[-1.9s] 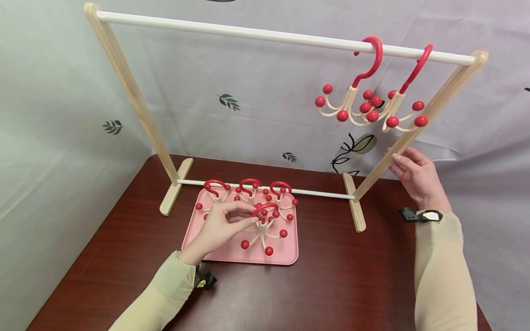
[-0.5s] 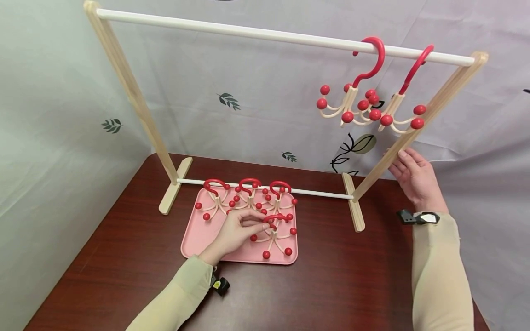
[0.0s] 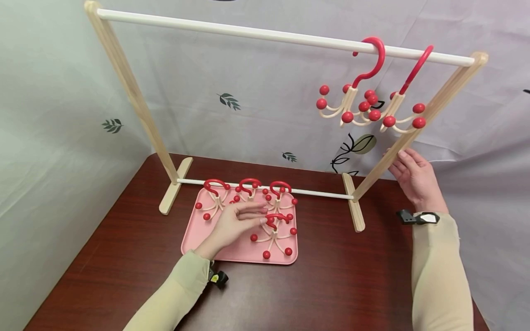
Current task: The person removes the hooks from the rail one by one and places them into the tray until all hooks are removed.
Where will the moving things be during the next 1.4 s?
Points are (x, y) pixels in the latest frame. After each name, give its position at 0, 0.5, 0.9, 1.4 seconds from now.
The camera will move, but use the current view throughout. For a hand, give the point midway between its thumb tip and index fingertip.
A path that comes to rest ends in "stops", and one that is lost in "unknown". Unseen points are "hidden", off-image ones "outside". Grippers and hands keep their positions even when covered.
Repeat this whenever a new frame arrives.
left hand: (261, 213) (259, 152) (307, 100) (375, 64)

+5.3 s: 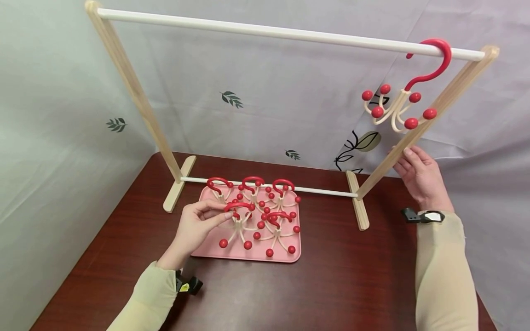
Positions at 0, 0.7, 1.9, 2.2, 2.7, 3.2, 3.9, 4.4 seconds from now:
red and cream multi-prong hook: (239, 225) (241, 232) (245, 237) (245, 237) (245, 237) (245, 237) (245, 237) hidden
left hand: (224, 213) (227, 222) (228, 217) (223, 199) (242, 182) (297, 174) (402, 84) (428, 69)

